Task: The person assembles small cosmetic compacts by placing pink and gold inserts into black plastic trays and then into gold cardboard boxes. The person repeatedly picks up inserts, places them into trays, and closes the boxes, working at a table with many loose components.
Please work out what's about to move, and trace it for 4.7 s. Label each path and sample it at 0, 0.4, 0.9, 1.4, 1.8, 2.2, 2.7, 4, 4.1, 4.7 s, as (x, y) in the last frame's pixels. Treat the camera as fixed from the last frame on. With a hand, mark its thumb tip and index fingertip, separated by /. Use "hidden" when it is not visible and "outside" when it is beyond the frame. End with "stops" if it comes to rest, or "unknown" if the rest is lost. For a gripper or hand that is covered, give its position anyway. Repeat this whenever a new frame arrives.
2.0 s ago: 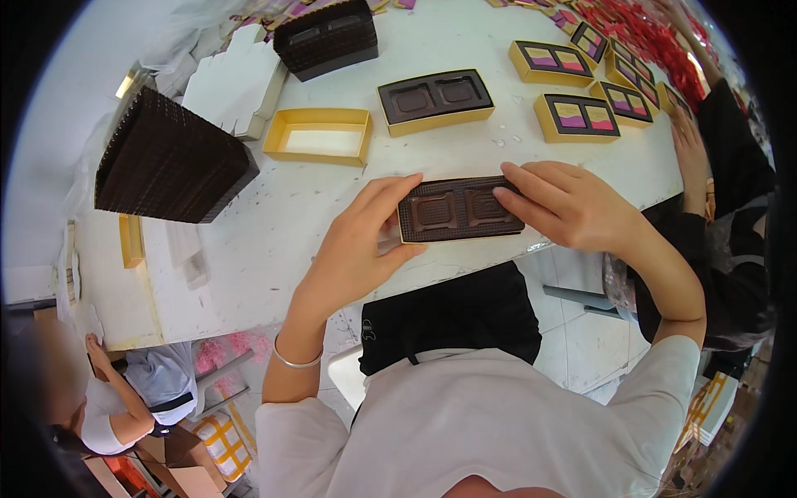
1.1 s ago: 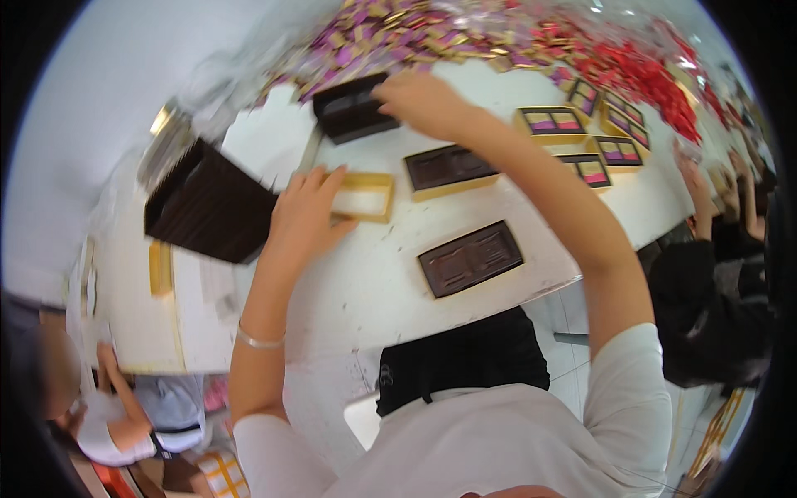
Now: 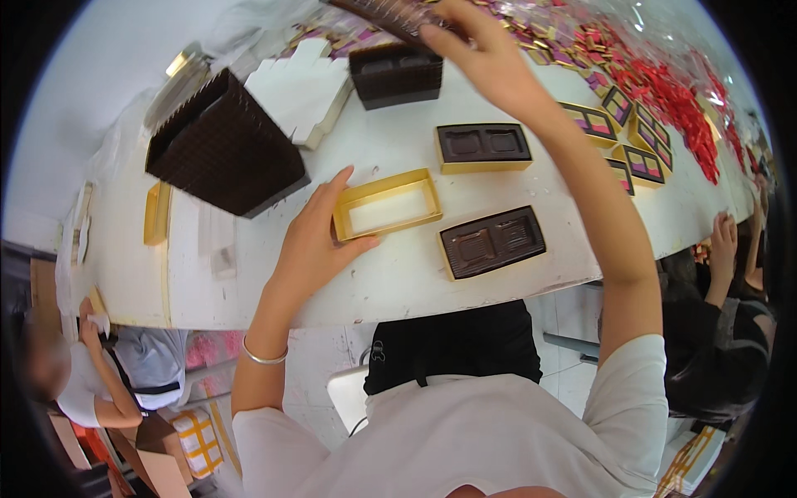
gold cardboard box: (387, 205) (380, 222) (382, 219) (382, 216) (383, 216) (361, 158) stops
black plastic tray: (396, 15) (408, 207) (379, 211) (381, 212) (383, 212) (362, 157) stops
purple and gold insert: hidden hidden hidden hidden hidden hidden (468, 46) (473, 148) stops
left hand: (375, 242)/(353, 170) (383, 252)/(354, 165) (372, 249)/(359, 191) (375, 251)/(360, 190) (372, 248)/(356, 189) (442, 209)/(420, 121) (503, 195)/(491, 135) (461, 178)/(468, 120) (461, 178)/(468, 121) (467, 183)/(473, 124)
right hand: (425, 37)/(430, 35) (403, 162)/(440, 174) (441, 195)/(409, 175) (444, 210)/(433, 187) (439, 239)/(425, 175) (482, 189)/(478, 153) (464, 55)/(467, 46) (475, 138)/(475, 134) (482, 113)/(481, 108) (503, 40)/(506, 20)

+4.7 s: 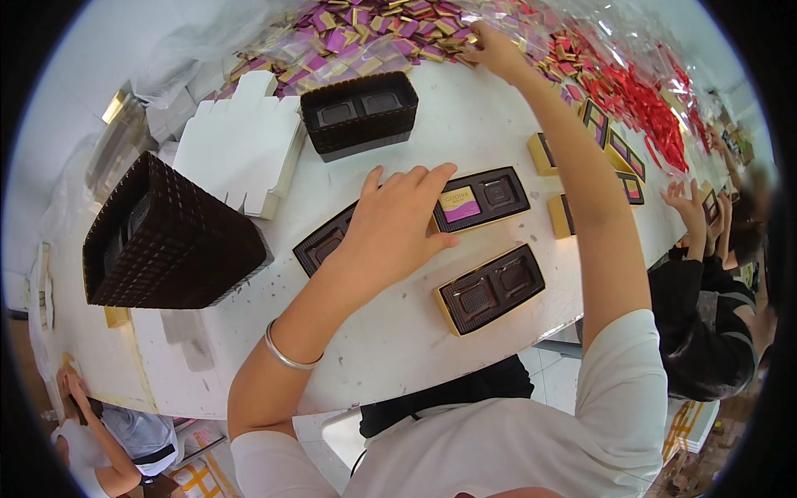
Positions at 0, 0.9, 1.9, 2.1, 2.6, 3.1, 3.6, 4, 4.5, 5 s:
gold box with black tray: (489, 290) (497, 287) (501, 272) stops
gold cardboard box: (327, 244) (327, 244) (327, 244) (327, 244) (327, 244) (327, 244) (357, 238) (334, 241) (366, 248) (356, 267)
black plastic tray: (327, 242) (327, 242) (327, 242) (327, 242) (327, 242) (327, 242) (356, 234) (333, 238) (365, 246) (356, 266)
purple and gold insert: (473, 40) (525, 265) (480, 283) (487, 282) stops
purple and gold insert: hidden hidden hidden hidden (473, 72) (480, 172) (333, 254) (325, 248) (340, 254) (330, 268)
left hand: (447, 240)/(450, 172) (461, 346)/(451, 276) (471, 321)/(451, 272) (477, 312)/(460, 244) (439, 221)/(420, 143) (429, 201)/(443, 125) (351, 288)/(311, 215) (342, 275)/(324, 221) (349, 289)/(324, 216) (345, 301)/(313, 238)
right hand: (466, 55)/(469, 32) (510, 291)/(526, 244) (484, 297)/(491, 295) (507, 179)/(511, 175) (479, 65)/(460, 52) (516, 165)/(468, 148) (358, 266)/(352, 258) (340, 224)/(334, 225) (577, 85)/(575, 68) (562, 67)/(552, 50)

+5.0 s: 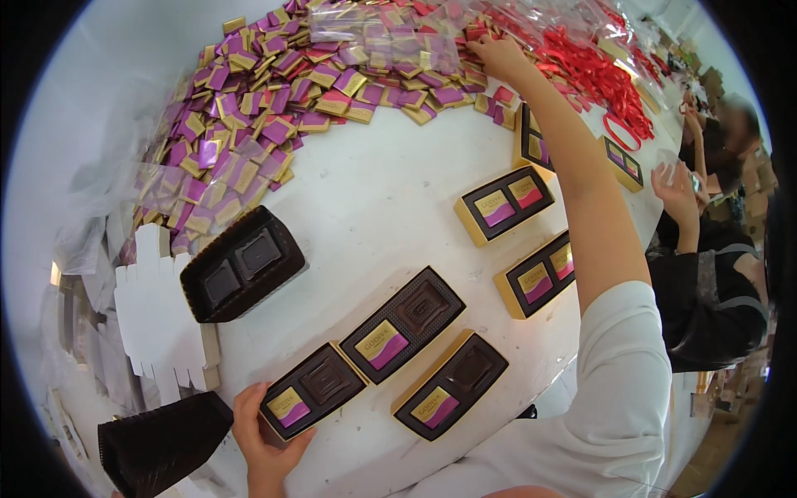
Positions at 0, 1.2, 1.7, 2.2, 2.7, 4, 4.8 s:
pink and gold insert: hidden (345, 315) (393, 321) (416, 277) (410, 287) (429, 266) (429, 266)
pink and gold insert: hidden (357, 300) (361, 317) (348, 306) (342, 301) (469, 318) (474, 308)
pink and gold insert: hidden hidden hidden hidden hidden (335, 396) (325, 421)
pink and gold insert: hidden hidden (360, 416) hidden hidden hidden (295, 462)
left hand: (314, 427)/(262, 386) (282, 294)/(337, 266) (391, 332)/(402, 331) (381, 342)/(366, 314) (379, 328)/(377, 324) (371, 370)/(385, 366) (238, 399)/(338, 376)
right hand: (483, 60)/(466, 44) (393, 363)/(349, 342) (415, 341)/(397, 322) (431, 289)/(400, 276) (414, 298)/(414, 294) (489, 373)/(474, 370) (344, 413)/(321, 410)

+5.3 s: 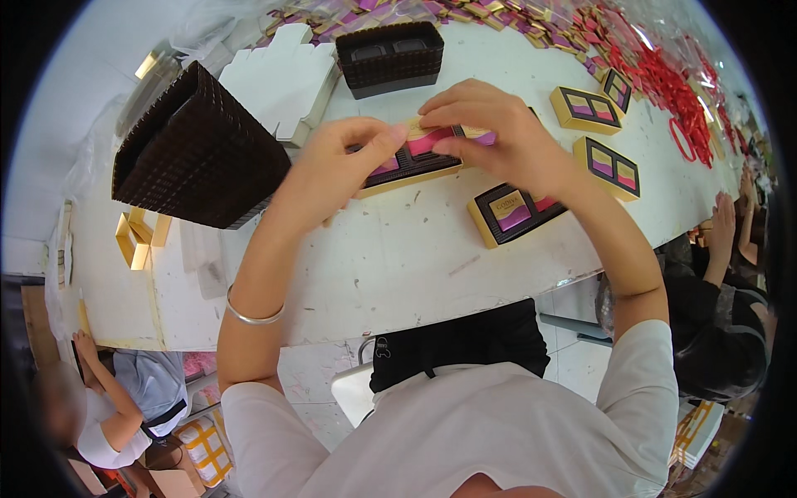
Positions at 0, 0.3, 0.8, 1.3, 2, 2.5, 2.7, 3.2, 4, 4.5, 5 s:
gold cardboard box: (408, 163) (406, 159) (444, 178) (569, 89) (580, 80) stops
black plastic tray: (408, 157) (405, 154) (446, 175) (571, 85) (581, 77) stops
purple and gold insert: (384, 163) (375, 161) (421, 182) hidden hidden hidden hidden hidden hidden hidden hidden
pink and gold insert: (428, 137) (417, 150) (462, 168) hidden hidden hidden hidden hidden hidden hidden hidden
pink and gold insert: (327, 220) hidden hidden hidden hidden hidden hidden hidden hidden (256, 268) (256, 268)
gold cardboard box: (152, 228) (152, 228) (152, 228) (152, 228) (152, 228) (266, 299) (401, 230) (482, 144) (482, 144) (488, 150) (492, 148)
gold cardboard box: (132, 240) (132, 240) (132, 240) (132, 240) (132, 240) (236, 332) (345, 263) (480, 198) stops
black plastic tray: hidden hidden hidden hidden hidden hidden hidden hidden (500, 72) (513, 132) (495, 134)
left hand: (407, 143)/(385, 146) (393, 197)/(359, 141) (433, 215)/(410, 150) (385, 227)/(375, 212) (170, 241)/(146, 226) (288, 346)/(278, 350) (423, 291)/(406, 295) (494, 197)/(481, 170) (426, 173)/(422, 115) (470, 173)/(451, 114) (471, 168)/(460, 113)
right hand: (438, 154)/(428, 131) (427, 157)/(429, 146) (454, 228)/(442, 167) (582, 103)/(578, 79) (466, 158)/(444, 128) (461, 175)/(449, 147) (454, 172)/(445, 145) (485, 99)/(476, 77) (514, 33)/(508, 28) (500, 87)/(528, 97) (537, 165)/(512, 127)

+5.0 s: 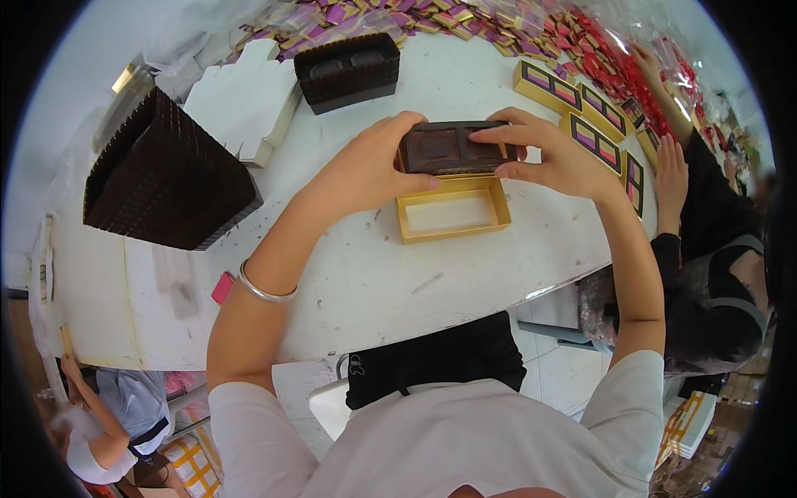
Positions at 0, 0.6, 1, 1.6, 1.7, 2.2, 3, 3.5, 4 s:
gold cardboard box: (455, 162) (444, 165) (446, 169) (441, 168) (443, 164) (437, 159) stops
gold cardboard box: (453, 209) (453, 209) (453, 209) (453, 209) (453, 209) (453, 209) (438, 216) (461, 241) (445, 239)
black plastic tray: (458, 147) (445, 152) (446, 156) (441, 155) stops
black plastic tray: hidden hidden hidden hidden hidden hidden (487, 131) (462, 238) (442, 233)
left hand: (434, 183)/(423, 127) (426, 182)/(417, 132) (423, 183)/(418, 133) (421, 184)/(415, 134) (423, 183)/(416, 133) (335, 195)/(331, 138) (402, 258)/(390, 227) (421, 269)/(433, 199) (403, 270)/(415, 204)
right hand: (501, 177)/(476, 139) (493, 171)/(465, 140) (521, 156)/(490, 138) (499, 184)/(479, 141) (490, 208)/(472, 145) (474, 123)/(460, 87) (519, 103)/(510, 107) (481, 219)/(472, 183) (499, 252)/(484, 230)

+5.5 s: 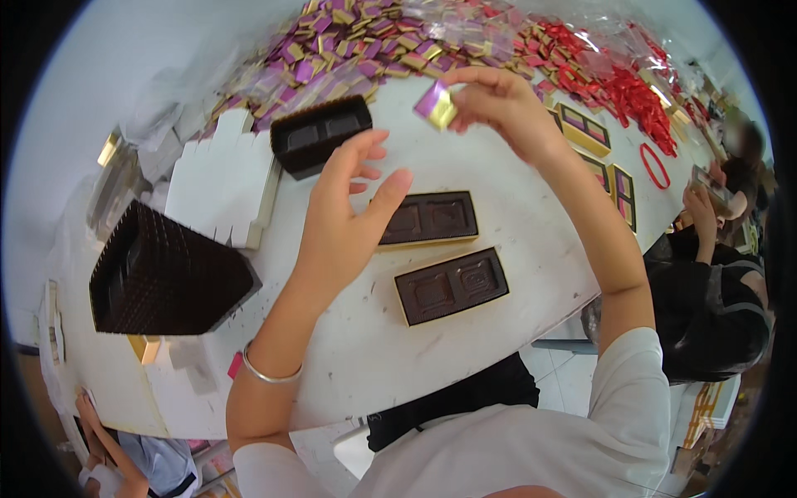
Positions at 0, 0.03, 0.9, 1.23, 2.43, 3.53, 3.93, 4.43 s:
purple and gold insert: (437, 105) (433, 124) (397, 224) (397, 215) (406, 212) stops
purple and gold insert: hidden hidden hidden hidden (414, 261) (432, 288) stops
pink and gold insert: hidden hidden hidden hidden hidden hidden (543, 81) (476, 170)
left hand: (407, 181)/(388, 145) (407, 178)/(392, 146) (384, 204)/(373, 167) (391, 232)/(391, 190) (420, 207)/(434, 202) (454, 300)/(446, 215) (461, 305)/(445, 223) (448, 224)/(429, 169)
right hand: (453, 88)/(438, 79) (452, 105)/(437, 94) (424, 233)/(402, 226) (404, 229)/(400, 222) (448, 251)/(430, 247) (550, 89)/(552, 76) (540, 84)/(544, 78) (508, 144)/(478, 169)

